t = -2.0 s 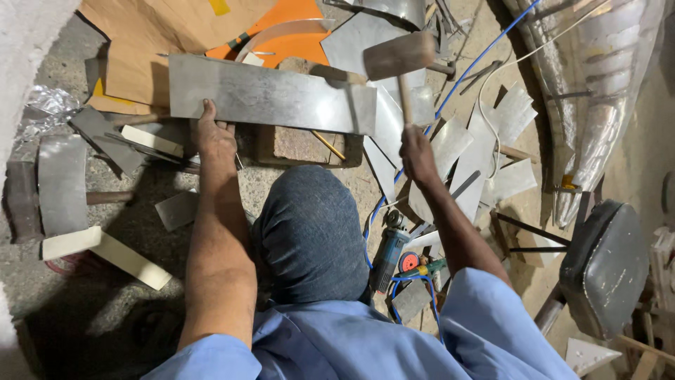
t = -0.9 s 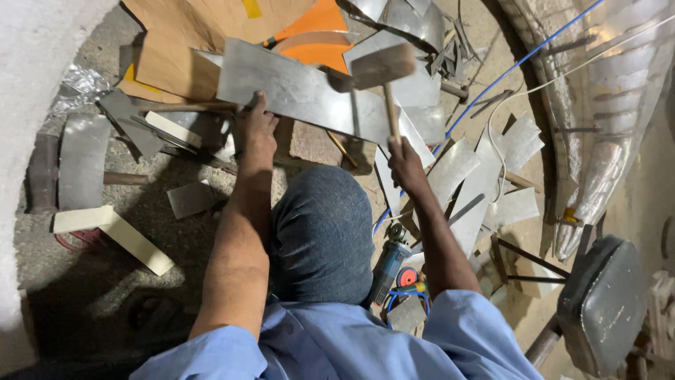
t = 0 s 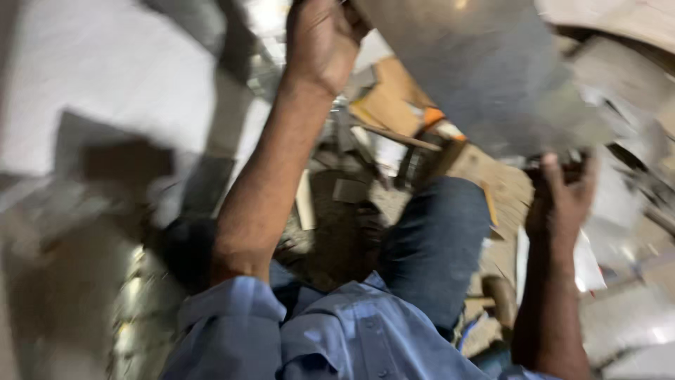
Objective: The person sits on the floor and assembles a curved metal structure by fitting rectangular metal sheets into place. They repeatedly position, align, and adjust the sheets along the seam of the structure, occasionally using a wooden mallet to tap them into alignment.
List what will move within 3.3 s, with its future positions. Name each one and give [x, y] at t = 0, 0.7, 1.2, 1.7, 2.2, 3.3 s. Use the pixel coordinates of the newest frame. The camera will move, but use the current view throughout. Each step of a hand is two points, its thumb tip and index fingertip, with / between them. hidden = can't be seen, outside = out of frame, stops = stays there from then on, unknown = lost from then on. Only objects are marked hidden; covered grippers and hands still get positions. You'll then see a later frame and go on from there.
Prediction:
long rectangular metal sheet: [464, 47] [136, 70] [163, 72] [163, 74] [171, 76] [174, 85]
left hand: outside [25, 11]/[32, 15] outside/[54, 16] [23, 2]/[35, 7] outside outside/[4, 3]
right hand: [540, 160]/[567, 140] [265, 144]/[275, 137] [257, 133]/[267, 129] [254, 137]/[266, 132] stops

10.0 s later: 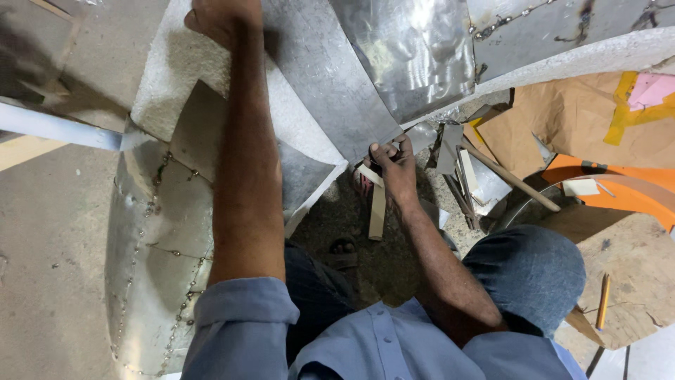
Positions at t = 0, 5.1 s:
long rectangular metal sheet: [308, 51] [311, 73]

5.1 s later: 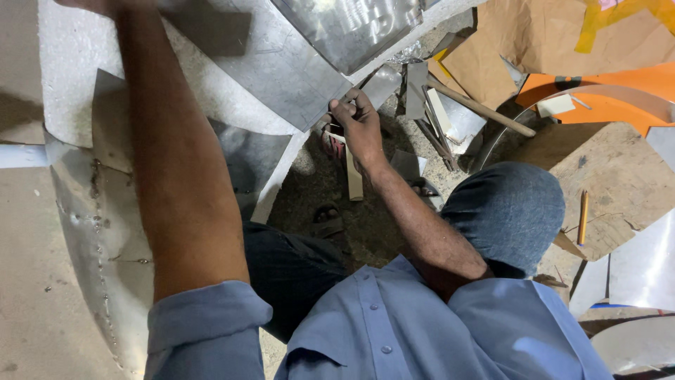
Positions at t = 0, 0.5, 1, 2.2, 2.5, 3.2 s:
long rectangular metal sheet: [243, 34] [239, 35] [247, 43] [261, 60] [261, 62] [266, 65]

